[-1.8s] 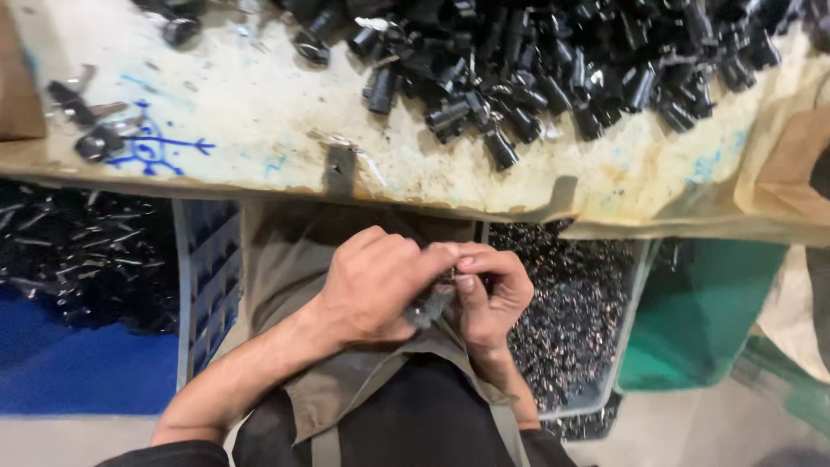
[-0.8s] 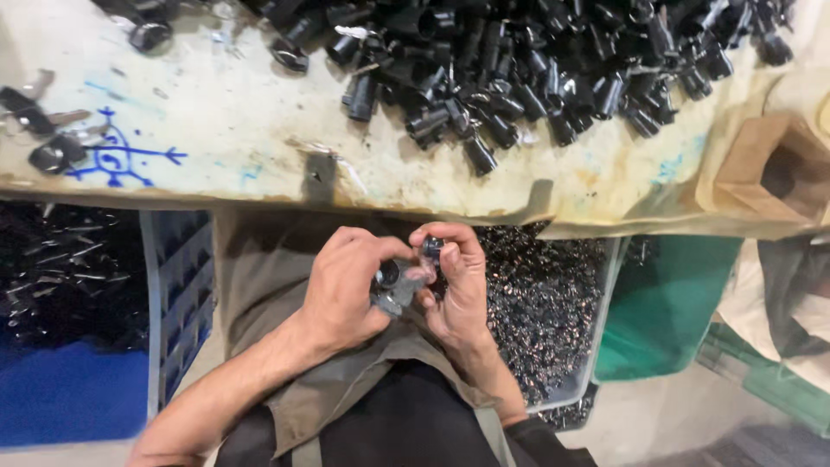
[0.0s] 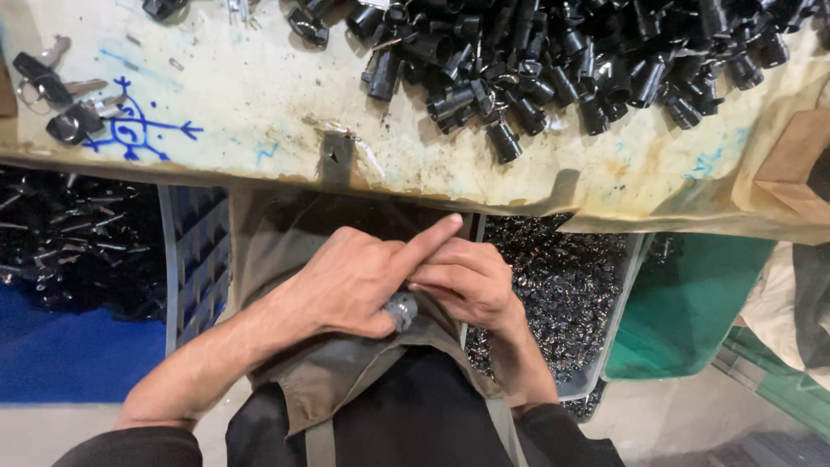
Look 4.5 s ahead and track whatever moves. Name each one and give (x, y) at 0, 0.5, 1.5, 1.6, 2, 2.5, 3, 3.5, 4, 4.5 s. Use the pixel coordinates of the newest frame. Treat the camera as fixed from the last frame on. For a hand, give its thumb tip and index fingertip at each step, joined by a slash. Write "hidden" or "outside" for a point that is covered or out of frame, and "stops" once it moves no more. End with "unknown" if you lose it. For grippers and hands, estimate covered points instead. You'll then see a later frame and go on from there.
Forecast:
black lock barrel with keys: (383, 73) (383, 73) (309, 67) (273, 157) (382, 268) outside (389, 254) hidden hidden hidden
black lock barrel with keys: hidden hidden (390, 52) (390, 52) (390, 52) (390, 52) (390, 52) (390, 52) (390, 52) (351, 54)
handful of small round lock parts: hidden hidden (464, 235) (467, 238) (449, 255) (398, 245) (437, 254) (452, 231) (462, 216) (451, 259)
left hand: (389, 306)/(445, 207) (389, 299)/(447, 202) (357, 88)/(333, 55) (375, 164)/(342, 125) (405, 260)/(409, 220) outside (400, 268)/(410, 201) (389, 308)/(445, 210) (179, 276)/(107, 213) (376, 100)/(370, 60)
right hand: (411, 283)/(417, 272) (406, 274)/(413, 264) (481, 245)/(475, 215) (492, 246)/(473, 229) (425, 259)/(429, 238) (413, 221)/(375, 203) (449, 265)/(456, 239) (415, 282)/(417, 269) (467, 230)/(465, 203) (468, 266)/(467, 252)

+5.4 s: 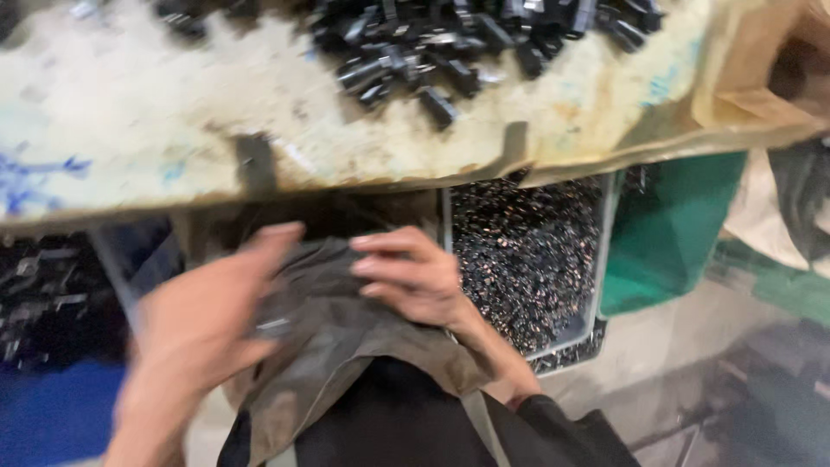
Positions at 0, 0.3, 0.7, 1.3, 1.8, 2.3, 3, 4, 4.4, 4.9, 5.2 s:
black lock barrel with keys: hidden hidden hidden hidden hidden (329, 142) (361, 274) outside (294, 237) (364, 274) hidden
handful of small round lock parts: hidden hidden hidden (548, 245) (571, 245) (483, 239) (413, 251) (409, 239) (410, 238) (375, 270) (391, 257)
right hand: (383, 278)/(379, 260) (550, 176)/(581, 165) (501, 153)/(539, 141) (575, 224)/(574, 208) (597, 237)/(595, 223) (505, 223)/(490, 211) (415, 250)/(412, 239) (427, 215)/(391, 191) (432, 222)/(405, 195) (390, 276)/(393, 263) (378, 290)/(373, 275)

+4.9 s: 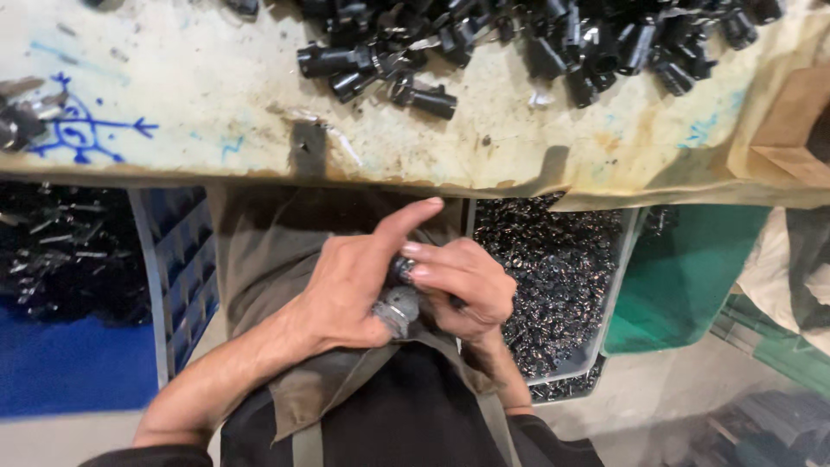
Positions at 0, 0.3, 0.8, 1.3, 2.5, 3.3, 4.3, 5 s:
black lock barrel with keys: (327, 61) (327, 61) (327, 61) (327, 61) (327, 61) (317, 170) hidden hidden
handful of small round lock parts: (407, 269) (423, 258) (445, 243) (457, 240) (449, 237) (445, 235) hidden hidden
left hand: (401, 297)/(427, 197) (380, 318)/(434, 210) (177, 220)/(136, 143) (324, 132)/(292, 87) (166, 277)/(99, 201) (303, 151)/(281, 77) (401, 312)/(447, 197) (384, 308)/(431, 193)
right hand: (421, 277)/(427, 265) (402, 289)/(403, 273) (464, 231)/(436, 192) (484, 231)/(470, 204) (457, 217)/(443, 185) (463, 239)/(449, 212) (409, 282)/(424, 271) (402, 274)/(413, 265)

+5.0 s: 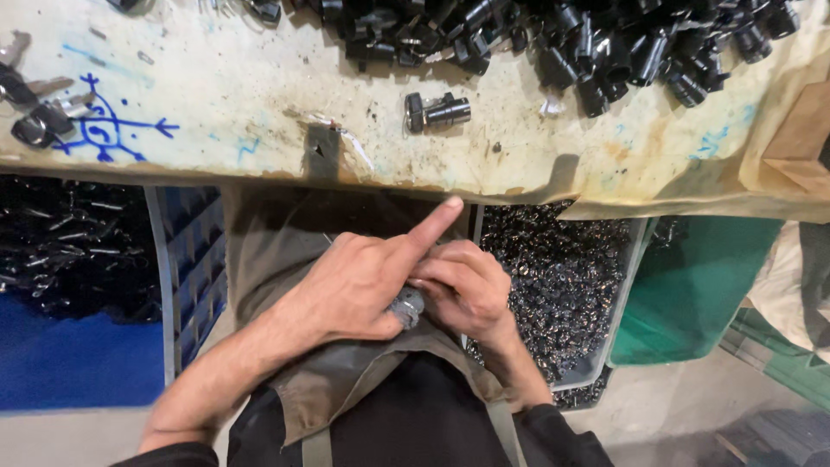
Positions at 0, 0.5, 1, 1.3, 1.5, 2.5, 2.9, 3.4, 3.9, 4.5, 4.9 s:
black lock barrel with keys: hidden hidden hidden (288, 137) (301, 214) (375, 268) (395, 283) hidden hidden hidden hidden
black lock barrel with keys: hidden hidden hidden hidden hidden hidden hidden hidden hidden (386, 246) (416, 279)
handful of small round lock parts: hidden hidden (476, 252) (453, 253) (455, 250) hidden hidden hidden (466, 234) (467, 251) (460, 258)
left hand: (391, 310)/(442, 198) (258, 279)/(230, 188) (336, 85)/(357, 51) (304, 150)/(305, 116) (295, 216)/(303, 210) (385, 316)/(455, 205) (382, 312)/(430, 192) (338, 313)/(383, 202) (309, 44)/outside (416, 245)/(414, 206) (431, 286)/(441, 246)
right hand: (411, 277)/(422, 269) (462, 246)/(475, 222) (490, 246)/(479, 212) (472, 256)/(464, 244) (481, 249)/(474, 240) (415, 285)/(413, 273) (396, 284)/(406, 275) (398, 283)/(399, 267) (490, 235)/(462, 211) (494, 247)/(480, 237) (469, 268)/(465, 241)

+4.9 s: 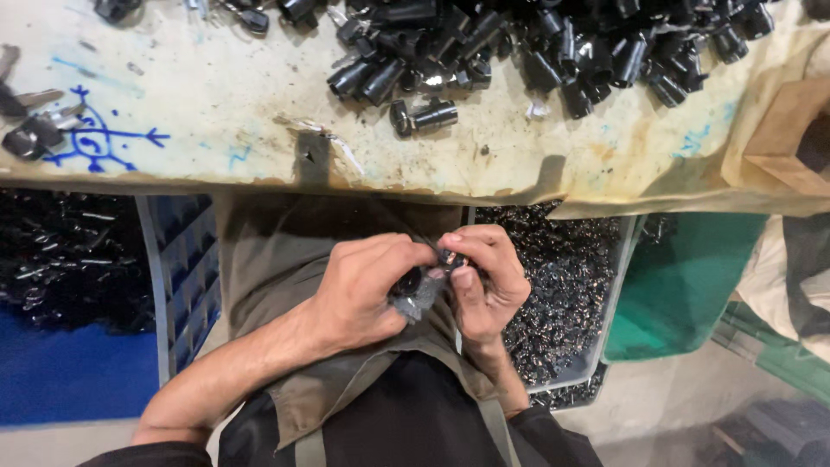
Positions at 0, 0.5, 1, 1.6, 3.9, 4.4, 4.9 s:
left hand: (422, 287)/(431, 247) (404, 318)/(444, 209) (380, 325)/(437, 213) (151, 268)/(93, 210) unknown
right hand: (458, 268)/(454, 242) (425, 287)/(433, 272) (410, 298)/(412, 284) (461, 218)/(439, 200) unknown

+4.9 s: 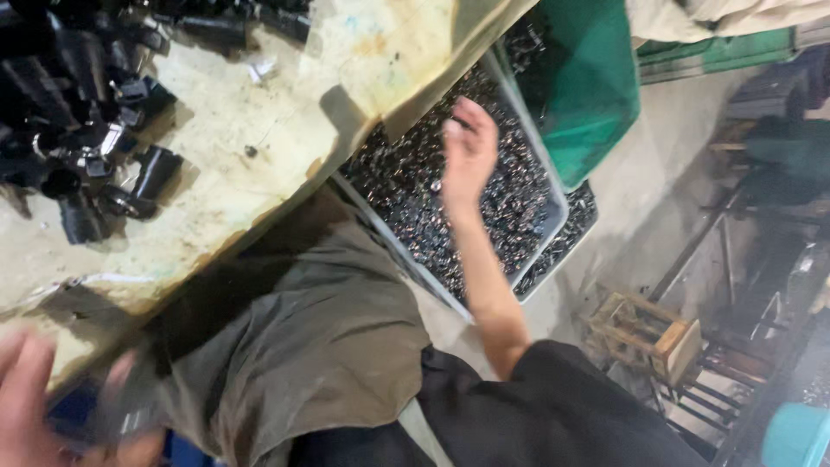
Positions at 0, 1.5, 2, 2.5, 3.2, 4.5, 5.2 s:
black lock barrel with keys: hidden hidden hidden (186, 359) (253, 337) hidden hidden
handful of small round lock parts: hidden hidden (488, 170) (483, 166) (291, 284) (317, 262) (265, 270)
left hand: (143, 321)/(7, 297) (116, 222)/(90, 172) (112, 250)/(69, 233) (227, 325)/(196, 328) (276, 324)/(243, 309) (8, 210)/outside (265, 341)/(234, 308)
right hand: (445, 120)/(465, 96) (443, 165)/(439, 160) (508, 150)/(495, 133) (498, 143)/(486, 134) (291, 276)/(285, 269) (310, 229)/(284, 238) (266, 284)/(265, 266)

